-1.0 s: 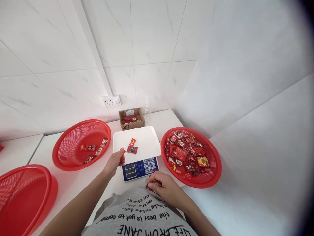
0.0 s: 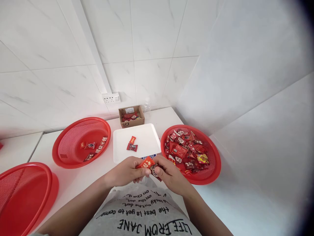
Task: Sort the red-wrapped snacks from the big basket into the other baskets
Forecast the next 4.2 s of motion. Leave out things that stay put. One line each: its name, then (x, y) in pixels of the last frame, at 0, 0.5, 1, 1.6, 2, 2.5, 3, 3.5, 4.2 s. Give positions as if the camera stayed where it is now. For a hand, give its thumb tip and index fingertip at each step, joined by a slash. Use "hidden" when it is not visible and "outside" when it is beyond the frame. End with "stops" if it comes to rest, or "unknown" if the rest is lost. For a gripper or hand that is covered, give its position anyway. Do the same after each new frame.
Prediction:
small orange-red candy packet: (146, 163) (153, 163) (149, 174) (151, 175) (149, 172) (145, 169) (145, 168) (137, 142) (149, 138)
dark red snack packet with white label: (156, 172) (161, 177) (157, 184) (155, 190) (152, 190) (152, 190) (147, 182) (151, 181) (148, 166)
left hand: (153, 171)/(145, 177) (153, 165)/(148, 178) (156, 179)/(149, 188) (155, 189)/(152, 190) (153, 176)/(150, 187) (150, 166)/(146, 180) (148, 165)/(144, 177) (139, 145)/(141, 150) (149, 162)/(147, 167)
right hand: (154, 166)/(150, 171) (158, 165)/(152, 176) (150, 168)/(157, 182) (146, 173)/(149, 188) (146, 172)/(146, 190) (148, 170)/(140, 187) (144, 172)/(140, 181) (149, 178)/(147, 183) (146, 167)/(147, 175)

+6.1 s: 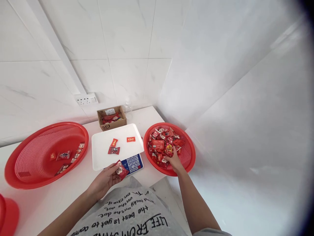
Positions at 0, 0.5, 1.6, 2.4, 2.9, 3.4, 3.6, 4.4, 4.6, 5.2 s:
dark red snack packet with white label: (121, 170) (131, 166) (125, 169) (124, 179) (123, 177) (121, 178) (119, 178) (120, 184) (121, 185) (119, 184)
small orange-red candy packet: hidden (142, 156) (134, 159) (129, 163) (129, 165) (129, 164) (128, 165) (131, 169) (133, 167) (129, 166)
red snack packet with white lettering: (169, 149) (153, 149) (144, 156) (139, 161) (142, 158) (142, 158) (144, 162) (138, 174) hidden hidden
left hand: (122, 164)/(123, 163) (132, 159)/(131, 153) (123, 162)/(124, 155) (128, 164)/(129, 163) (126, 162)/(126, 164) (125, 161)/(126, 163) (125, 161)/(125, 164) (130, 167)/(129, 171) (129, 166)/(131, 170) (127, 163)/(127, 167)
right hand: (164, 155)/(173, 145) (146, 153)/(147, 146) (137, 160)/(138, 154) (130, 167)/(129, 159) (133, 164)/(133, 157) (134, 163)/(135, 152) (135, 163)/(134, 159) (127, 173)/(134, 180) (129, 170)/(137, 178) (130, 170)/(135, 178)

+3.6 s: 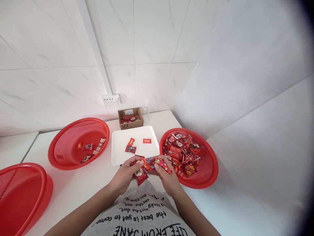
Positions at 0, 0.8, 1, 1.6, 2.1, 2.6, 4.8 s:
dark red snack packet with white label: (140, 176) (141, 181) (142, 182) (140, 180) (139, 174) (134, 173) (137, 136)
small orange-red candy packet: (146, 165) (149, 170) (151, 169) (147, 166) (147, 161) (140, 144) (140, 144)
red snack packet with white lettering: (163, 165) (156, 176) hidden hidden hidden hidden (157, 174)
left hand: (145, 160)/(145, 163) (150, 167)/(148, 171) (150, 166)/(150, 170) (148, 163)/(147, 166) (145, 159)/(144, 163) (134, 164)/(133, 163) unknown
right hand: (155, 164)/(153, 160) (146, 172)/(151, 181) (148, 170)/(155, 180) (149, 170)/(154, 179) (150, 164)/(152, 171) (142, 152)/(142, 152) (151, 170)/(149, 174)

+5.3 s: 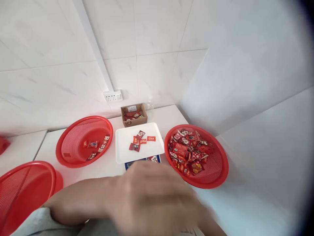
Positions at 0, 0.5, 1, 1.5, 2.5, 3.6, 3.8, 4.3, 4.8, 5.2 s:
small orange-red candy packet: (151, 139) (151, 139) (151, 147) (152, 158) (152, 170) (160, 168) (160, 168) (159, 168) (159, 169) (157, 165)
dark red snack packet with black print: (134, 147) (134, 147) (134, 147) (134, 147) (134, 147) (134, 147) (134, 147) (136, 147) (137, 147) (140, 152)
red snack packet with white lettering: (163, 171) (162, 169) (164, 169) (164, 165) (164, 176) (167, 176) (167, 176) (167, 176) (168, 177) (164, 172)
dark red snack packet with white oval logo: (156, 163) (157, 160) (159, 159) (159, 157) (163, 165) (166, 164) (166, 164) (166, 164) (166, 165) (163, 160)
left hand: (147, 192)/(156, 174) (149, 153)/(149, 143) (154, 146)/(159, 142) (156, 160)/(161, 158) (154, 160)/(153, 151) (144, 147)/(142, 132) (141, 145)/(144, 134) (143, 148)/(142, 136) (138, 151)/(138, 140) (152, 158)/(152, 151)

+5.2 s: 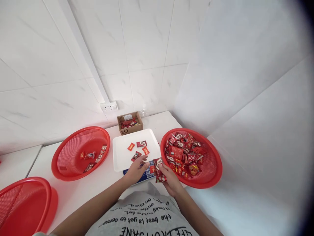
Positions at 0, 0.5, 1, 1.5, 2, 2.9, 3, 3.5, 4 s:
red snack packet with white lettering: (160, 176) (156, 178) (159, 175) (144, 152) (141, 151) (139, 151) (140, 151) hidden hidden
dark red snack packet with white oval logo: (159, 165) (151, 166) (134, 171) (132, 180) (145, 177) (175, 167) stops
left hand: (148, 164)/(148, 158) (153, 166)/(153, 164) (135, 166)/(137, 166) (134, 175)/(134, 175) (148, 177)/(145, 163) (143, 163)/(145, 153) (140, 164)/(142, 156) (146, 151)/(141, 142) (145, 151)/(145, 145)
right hand: (158, 165)/(154, 165) (155, 164)/(149, 165) (156, 172)/(155, 163) (144, 147)/(146, 141) (147, 172)/(142, 176) (174, 162)/(174, 161) stops

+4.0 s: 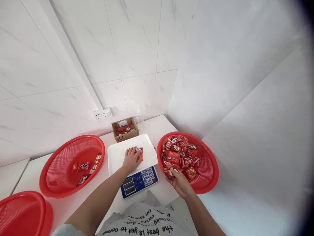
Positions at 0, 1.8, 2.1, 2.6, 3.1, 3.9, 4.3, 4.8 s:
dark red snack packet with white oval logo: (171, 173) (171, 177) (172, 177) (172, 177) (171, 177) (171, 177) (172, 177) (178, 170)
red plastic basket with a few snacks: (72, 166) (80, 179) (80, 182) (80, 191) (73, 203) outside outside outside
red plastic mesh basket: (21, 216) (21, 216) (21, 216) (21, 216) (21, 216) (21, 216) (63, 169) (78, 161)
left hand: (141, 157)/(141, 151) (48, 199)/(42, 202) (48, 200)/(37, 204) (46, 198)/(40, 197) (34, 205)/(32, 196) (39, 209)/(58, 190) (81, 188)/(89, 182) (111, 167)/(113, 158)

